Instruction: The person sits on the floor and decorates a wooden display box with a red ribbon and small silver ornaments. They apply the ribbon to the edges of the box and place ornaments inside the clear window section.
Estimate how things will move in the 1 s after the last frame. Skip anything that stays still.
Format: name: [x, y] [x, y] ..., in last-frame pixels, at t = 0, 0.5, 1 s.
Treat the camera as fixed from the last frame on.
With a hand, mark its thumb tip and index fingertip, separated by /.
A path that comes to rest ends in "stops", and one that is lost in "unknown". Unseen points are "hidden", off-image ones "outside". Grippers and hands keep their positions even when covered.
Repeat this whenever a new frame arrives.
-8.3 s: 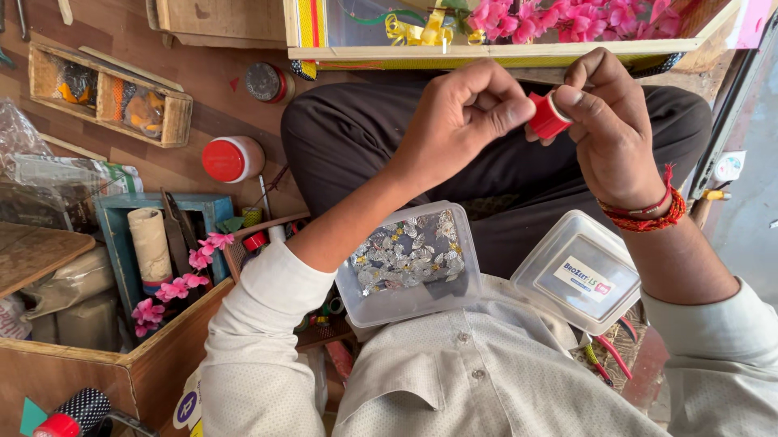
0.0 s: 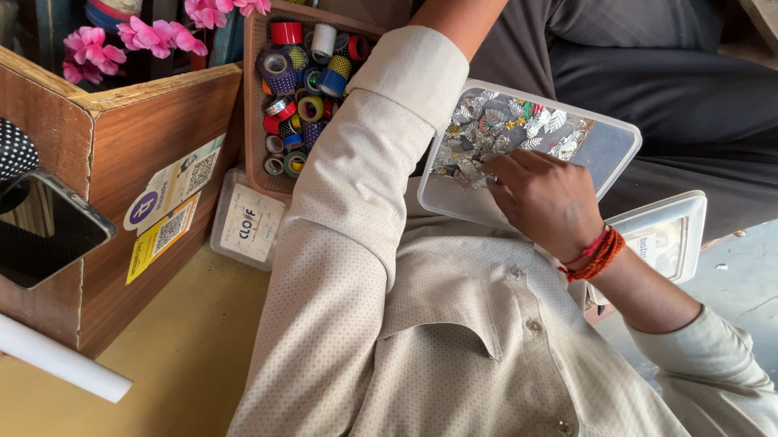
small silver ornament: hidden [509, 171] [666, 155]
right hand: [493, 184]/[491, 170] [519, 192]/[512, 171] [672, 176]/[669, 148]

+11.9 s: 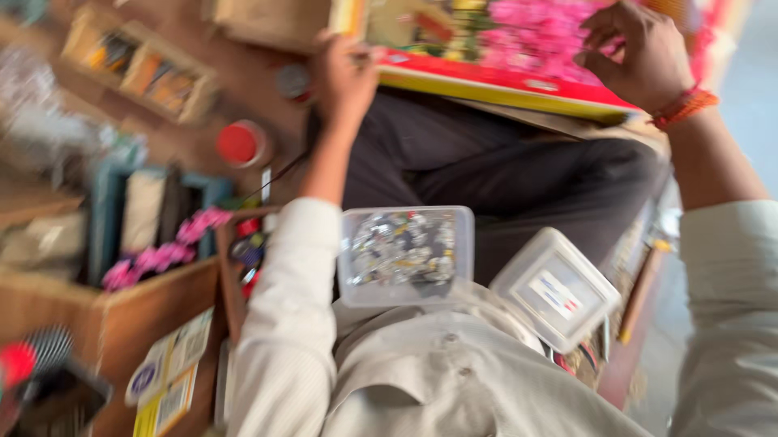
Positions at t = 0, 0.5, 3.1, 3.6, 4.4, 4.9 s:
left hand: [379, 47]/[356, 52] [362, 47]/[336, 45] [357, 53]/[343, 65] [351, 59]/[340, 66] [633, 164]/[649, 88] [659, 182]/[666, 99]
right hand: [581, 61]/[596, 39] [667, 126]/[706, 109] unknown

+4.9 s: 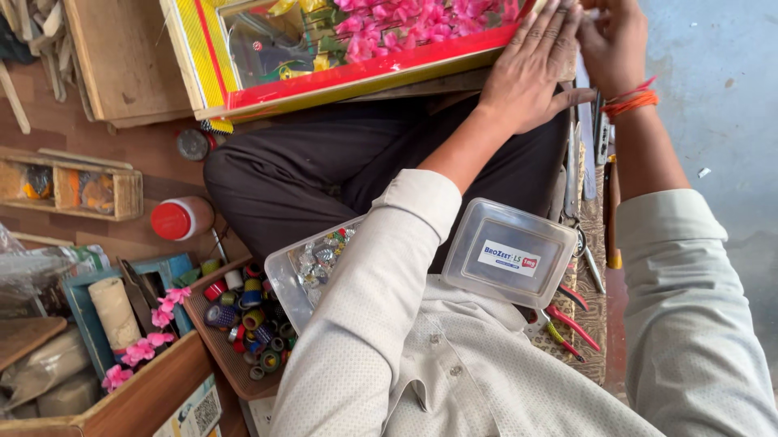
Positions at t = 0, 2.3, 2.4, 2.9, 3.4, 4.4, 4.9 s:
clear pane with red tape border: [377, 34] [377, 34] [377, 34] [377, 34] [377, 34] outside [371, 4]
red tape roll: hidden hidden hidden hidden hidden [457, 89] [477, 72]
left hand: [594, 95]/[571, 7] [523, 99]/[480, 16] [573, 103]/[545, 11] [570, 114]/[548, 27] [572, 106]/[555, 18] [208, 9]/[191, 4] [177, 72]/[179, 74]

